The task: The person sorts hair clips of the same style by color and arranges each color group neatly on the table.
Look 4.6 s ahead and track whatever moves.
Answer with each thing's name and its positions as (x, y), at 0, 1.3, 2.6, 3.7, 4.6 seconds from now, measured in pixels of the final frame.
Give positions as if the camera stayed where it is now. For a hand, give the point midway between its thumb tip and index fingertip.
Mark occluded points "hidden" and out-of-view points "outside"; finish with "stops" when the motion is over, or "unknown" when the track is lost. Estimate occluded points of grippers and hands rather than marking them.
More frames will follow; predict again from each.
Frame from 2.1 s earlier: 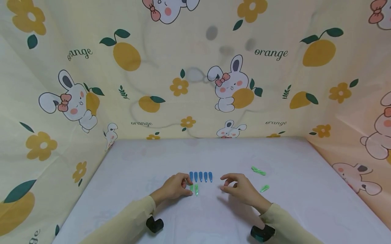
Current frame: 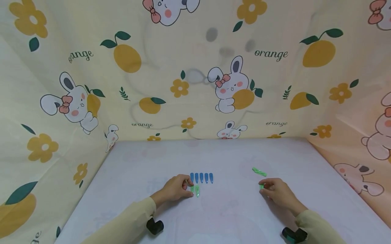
green hair clip: (262, 187) (236, 185) (206, 191) (202, 191) (202, 190)
right hand: (263, 188) (240, 182) (209, 189) (204, 191) (207, 188)

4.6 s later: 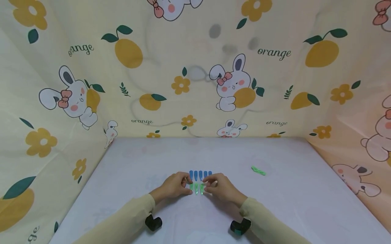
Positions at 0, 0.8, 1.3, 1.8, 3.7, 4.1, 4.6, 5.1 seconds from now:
green hair clip: (261, 172) (261, 172) (261, 172) (261, 172) (257, 165) (254, 168) (237, 180) (224, 183)
right hand: (207, 186) (225, 181) (241, 175) (258, 172) (263, 163) (255, 163) (238, 174) (225, 181)

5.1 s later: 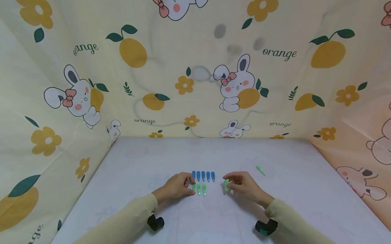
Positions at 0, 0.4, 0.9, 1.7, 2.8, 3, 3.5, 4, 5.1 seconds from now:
green hair clip: (227, 184) (217, 188) (211, 189) stops
right hand: (228, 181) (221, 185) (214, 187) (212, 187) (213, 186) (215, 184) (222, 179) (231, 175) (255, 168)

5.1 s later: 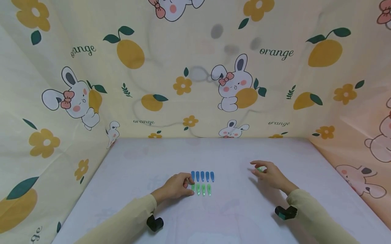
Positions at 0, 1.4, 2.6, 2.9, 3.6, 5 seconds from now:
green hair clip: (261, 169) (260, 172) (243, 176) (237, 180) (224, 186) (214, 189)
right hand: (254, 167) (263, 172) (245, 175) (239, 180) (226, 185) (216, 189)

